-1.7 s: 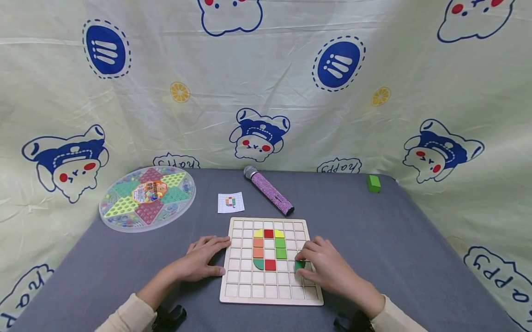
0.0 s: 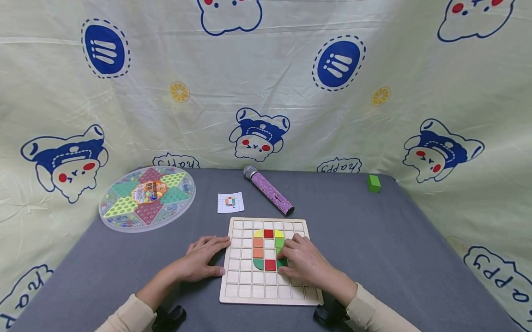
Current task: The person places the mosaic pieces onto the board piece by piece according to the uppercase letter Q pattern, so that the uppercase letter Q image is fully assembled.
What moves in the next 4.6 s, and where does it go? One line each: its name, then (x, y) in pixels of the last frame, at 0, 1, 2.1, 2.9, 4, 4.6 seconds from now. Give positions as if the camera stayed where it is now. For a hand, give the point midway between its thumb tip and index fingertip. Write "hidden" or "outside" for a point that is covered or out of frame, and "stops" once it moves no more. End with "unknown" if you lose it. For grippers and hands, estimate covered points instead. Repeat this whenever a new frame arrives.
small blue mosaic piece: hidden hidden (347, 287) (347, 287) (332, 277) (299, 275)
right hand: (288, 263) (314, 262) (357, 285) (359, 291) (340, 276) (309, 274)

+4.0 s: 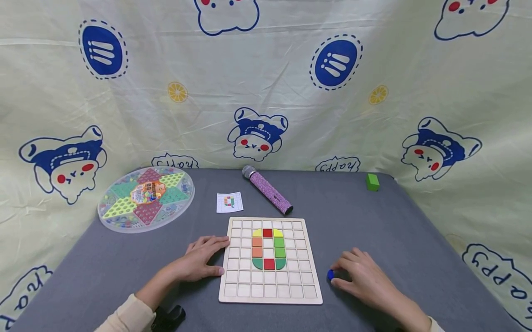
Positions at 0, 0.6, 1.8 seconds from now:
small blue mosaic piece: (331, 276) (298, 274) (281, 276)
right hand: (339, 275) (307, 273) (290, 274)

